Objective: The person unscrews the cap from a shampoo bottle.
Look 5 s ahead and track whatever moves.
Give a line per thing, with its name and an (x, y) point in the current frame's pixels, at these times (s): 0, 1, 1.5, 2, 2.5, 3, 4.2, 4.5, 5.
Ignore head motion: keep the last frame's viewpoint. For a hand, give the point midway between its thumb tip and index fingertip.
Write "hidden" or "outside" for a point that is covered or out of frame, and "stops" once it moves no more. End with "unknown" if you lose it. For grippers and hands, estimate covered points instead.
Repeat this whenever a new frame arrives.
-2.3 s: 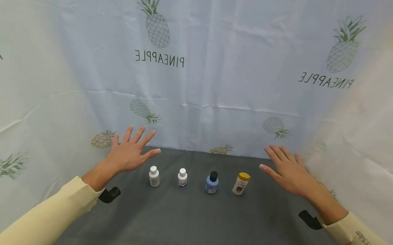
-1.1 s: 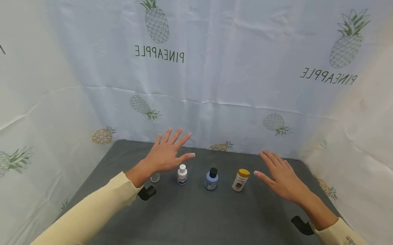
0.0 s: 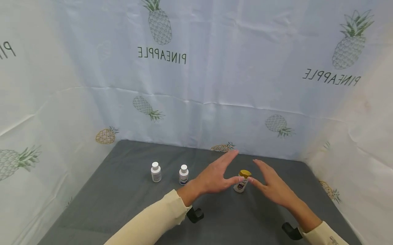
white shampoo bottle: (240, 184) (240, 184) (243, 183) (243, 184) (246, 185) (248, 185) (244, 182) stops
left hand: (241, 165) (247, 174) (247, 175) (249, 175) (252, 176) (254, 174) (245, 168) stops
right hand: (252, 170) (245, 180) (243, 182) (243, 183) (245, 183) (247, 183) (239, 181) stops

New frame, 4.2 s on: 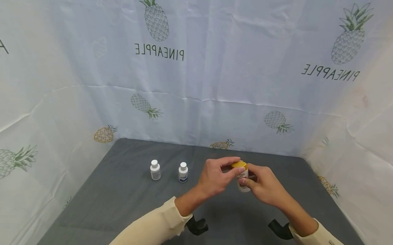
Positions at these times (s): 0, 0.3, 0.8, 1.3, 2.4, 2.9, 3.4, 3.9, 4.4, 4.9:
yellow bottle cap: (240, 165) (241, 164) (242, 163) (242, 162) (238, 155) (237, 159) (241, 160) (240, 159) stops
left hand: (244, 166) (245, 165) (246, 164) (245, 162) (242, 157) (241, 158) (245, 160) (244, 160) (243, 158) (241, 158)
right hand: (238, 178) (240, 178) (241, 177) (241, 175) (237, 170) (236, 173) (238, 173) (238, 172) stops

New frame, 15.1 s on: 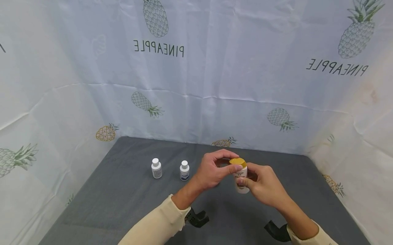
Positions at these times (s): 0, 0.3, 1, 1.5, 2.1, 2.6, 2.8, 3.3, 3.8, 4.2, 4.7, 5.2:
white shampoo bottle: (241, 179) (242, 179) (244, 178) (243, 178) (243, 178) (243, 177) (244, 176) (245, 175) (248, 174) (251, 172) (253, 170) (255, 169)
yellow bottle cap: (238, 162) (239, 161) (241, 159) (236, 151) (230, 148) (231, 153) (232, 156) (230, 154) (232, 159) (235, 161) (240, 166) (240, 167)
left hand: (240, 165) (242, 163) (246, 162) (240, 149) (235, 150) (233, 154) (235, 156) (233, 157) (236, 161) (238, 163) (242, 167) (243, 169)
right hand: (237, 175) (237, 175) (239, 174) (238, 175) (239, 176) (239, 175) (240, 173) (241, 172) (245, 171) (249, 170) (252, 167) (256, 166)

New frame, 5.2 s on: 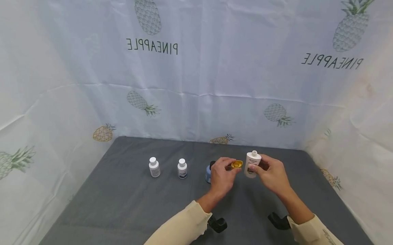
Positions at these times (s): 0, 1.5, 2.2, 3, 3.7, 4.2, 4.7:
white shampoo bottle: (252, 165) (251, 170) (251, 174) stops
yellow bottle cap: (237, 164) (237, 174) (238, 179) stops
left hand: (240, 165) (240, 177) (239, 181) (239, 182) (239, 183) (244, 175) (250, 168)
right hand: (253, 163) (253, 169) (251, 174) (251, 175) (251, 176) (255, 172) (260, 170)

